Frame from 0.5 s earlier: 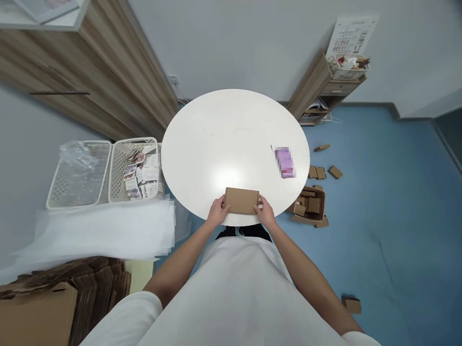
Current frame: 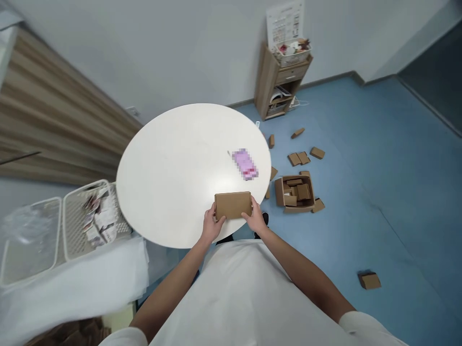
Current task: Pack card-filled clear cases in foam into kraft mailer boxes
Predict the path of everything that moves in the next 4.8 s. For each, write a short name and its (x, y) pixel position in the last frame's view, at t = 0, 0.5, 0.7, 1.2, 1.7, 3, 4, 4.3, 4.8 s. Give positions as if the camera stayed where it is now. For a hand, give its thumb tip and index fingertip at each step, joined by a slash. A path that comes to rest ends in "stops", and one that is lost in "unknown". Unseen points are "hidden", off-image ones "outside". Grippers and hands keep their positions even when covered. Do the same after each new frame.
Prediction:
kraft mailer box: (233, 205) (291, 203) (302, 200) (297, 197) stops
left hand: (225, 217)/(218, 201) (311, 199)/(305, 185) (324, 196)/(320, 181) (294, 199)/(290, 192) (206, 231)/(203, 221) (89, 238)/(89, 234) (99, 228)/(101, 222) (95, 229)/(96, 223) (90, 232)/(90, 225)
right hand: (246, 214)/(252, 196) (328, 205)/(336, 198) (338, 203)/(348, 198) (310, 200)/(309, 195) (226, 207)/(225, 201) (95, 235)/(101, 232) (89, 227)/(96, 218) (87, 227)/(95, 219) (91, 229)/(101, 222)

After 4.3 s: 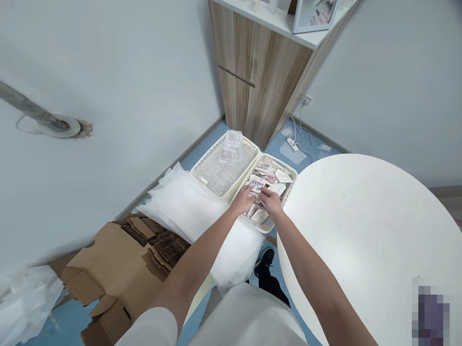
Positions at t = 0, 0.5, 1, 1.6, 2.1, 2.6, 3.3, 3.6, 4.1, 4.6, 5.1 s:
white card with purple press-on nails: (257, 185) (265, 201) (305, 243) (351, 302) (342, 299) (331, 290) (320, 275) (300, 242) (296, 229) stops
left hand: (255, 197)/(253, 187) (259, 202)/(257, 192) (297, 253)/(299, 228) (342, 313)/(349, 288) (330, 304)/(339, 287) (320, 296)/(327, 277) (312, 286)/(310, 261) (293, 253)/(290, 232) (287, 238)/(287, 220) (289, 241)/(284, 224) (282, 261)/(279, 245)
right hand: (258, 195)/(260, 188) (272, 211)/(272, 205) (313, 261)/(318, 239) (360, 326)/(366, 302) (349, 320)/(351, 297) (338, 309)/(340, 288) (331, 301)/(332, 279) (310, 265)/(312, 245) (304, 249)/(308, 233) (304, 250)/(306, 233) (311, 269)/(308, 251)

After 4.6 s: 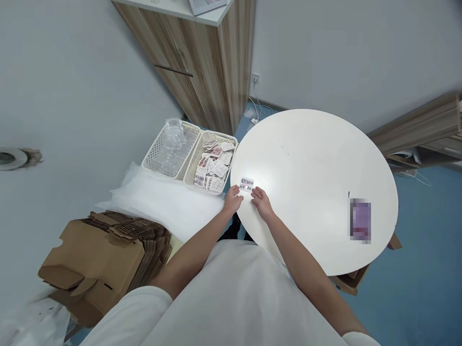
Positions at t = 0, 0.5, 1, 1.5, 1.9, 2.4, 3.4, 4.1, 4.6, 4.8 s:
clear hinged plastic case: hidden hidden hidden hidden (172, 166) (171, 160) (323, 221) (316, 233) (312, 235) (315, 237)
left hand: (242, 197)/(238, 185) (238, 213)/(234, 202) (201, 203)/(198, 195) (161, 175)/(160, 165) (165, 172)/(164, 161) (162, 161)/(159, 151) (315, 227)/(306, 214) (313, 229)/(310, 214) (306, 252)/(309, 222) (306, 251)/(310, 222)
right hand: (254, 199)/(256, 187) (258, 210)/(258, 199) (221, 200)/(220, 194) (178, 176)/(178, 167) (179, 171)/(177, 165) (180, 164)/(181, 159) (327, 236)/(330, 218) (330, 238)/(328, 236) (322, 248)/(324, 235) (318, 259)/(322, 237)

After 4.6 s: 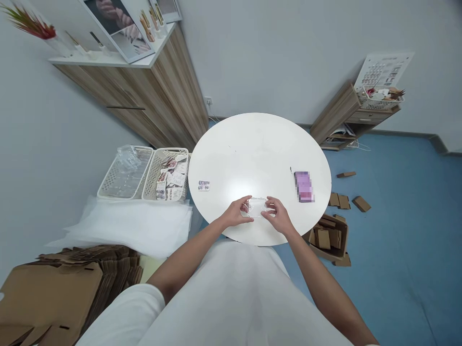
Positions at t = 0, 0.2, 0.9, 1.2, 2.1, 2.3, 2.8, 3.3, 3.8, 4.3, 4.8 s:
clear hinged plastic case: (256, 207) (257, 207) (262, 207) (263, 208) (262, 206) (261, 206) (258, 204) (258, 202) (258, 200) stops
left hand: (253, 222)/(253, 197) (253, 221)/(253, 197) (259, 222)/(257, 197) (260, 223)/(258, 199) (257, 221)/(253, 206) (256, 221)/(253, 210) (254, 216)/(250, 207) (255, 216)/(250, 205) (255, 216)/(254, 208) (237, 215)/(236, 204) (198, 192)/(199, 179)
right hand: (263, 213)/(266, 204) (262, 223)/(262, 205) (267, 221)/(267, 206) (269, 222)/(268, 207) (271, 198)/(269, 196) (273, 198)/(267, 197) (268, 219)/(267, 208) (266, 216)/(265, 206) (267, 214)/(265, 205) (266, 211)/(270, 204) (216, 198)/(216, 189)

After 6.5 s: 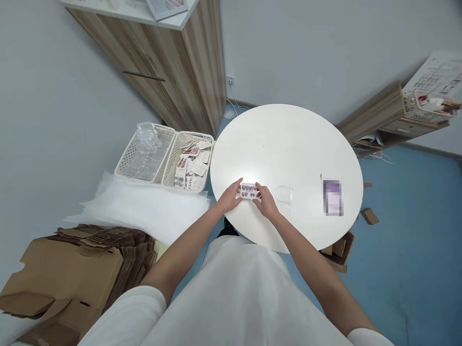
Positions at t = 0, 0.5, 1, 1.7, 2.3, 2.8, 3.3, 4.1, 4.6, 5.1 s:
white card with purple press-on nails: (248, 191) (282, 209) (284, 209) (282, 211) (281, 211) (282, 211) (287, 205) (288, 208) (278, 205) (243, 192)
clear hinged plastic case: (284, 202) (284, 202) (284, 202) (284, 202) (283, 204) (284, 205) (288, 206) (289, 209) (279, 205) (243, 192)
left hand: (242, 199)/(243, 180) (274, 214)/(277, 201) (277, 216)/(281, 202) (276, 218)/(280, 204) (273, 216)/(273, 211) (277, 216)/(275, 212) (282, 210)/(282, 206) (286, 214)/(280, 208) (273, 210)/(268, 202) (235, 198)/(236, 190)
right hand: (255, 200)/(256, 183) (287, 217)/(287, 202) (289, 218)/(289, 203) (287, 221)/(287, 205) (292, 201)/(291, 196) (292, 200)/(291, 198) (300, 205)/(295, 201) (298, 214)/(296, 201) (286, 210)/(286, 198) (249, 196)/(251, 186)

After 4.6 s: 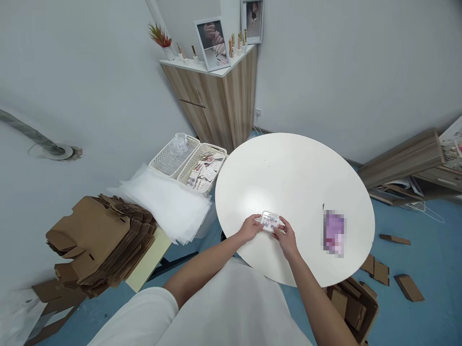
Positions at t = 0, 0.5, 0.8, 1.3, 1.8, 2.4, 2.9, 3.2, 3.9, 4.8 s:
white card with purple press-on nails: (270, 222) (240, 202) (228, 189) (227, 184) stops
clear hinged plastic case: (270, 222) (239, 201) (227, 188) (226, 184) stops
white foam sheet: (167, 202) (167, 202) (167, 202) (167, 202) (167, 202) (167, 202) (167, 202) (170, 200) (152, 201) (184, 201)
left hand: (264, 225)/(262, 217) (232, 206)/(235, 199) (224, 195)/(223, 187) (224, 195)/(220, 186) (223, 199)/(220, 189) (194, 225)/(193, 217) (181, 228)/(178, 219) (177, 229)/(176, 219) (165, 213)/(174, 211) (184, 216)/(173, 207)
right hand: (275, 228)/(280, 217) (243, 206)/(249, 198) (232, 193)/(237, 189) (230, 191)/(237, 187) (227, 192)/(236, 187) (204, 213)/(204, 207) (187, 214)/(196, 204) (195, 205)/(203, 198) (161, 215)/(162, 216) (205, 193)/(207, 194)

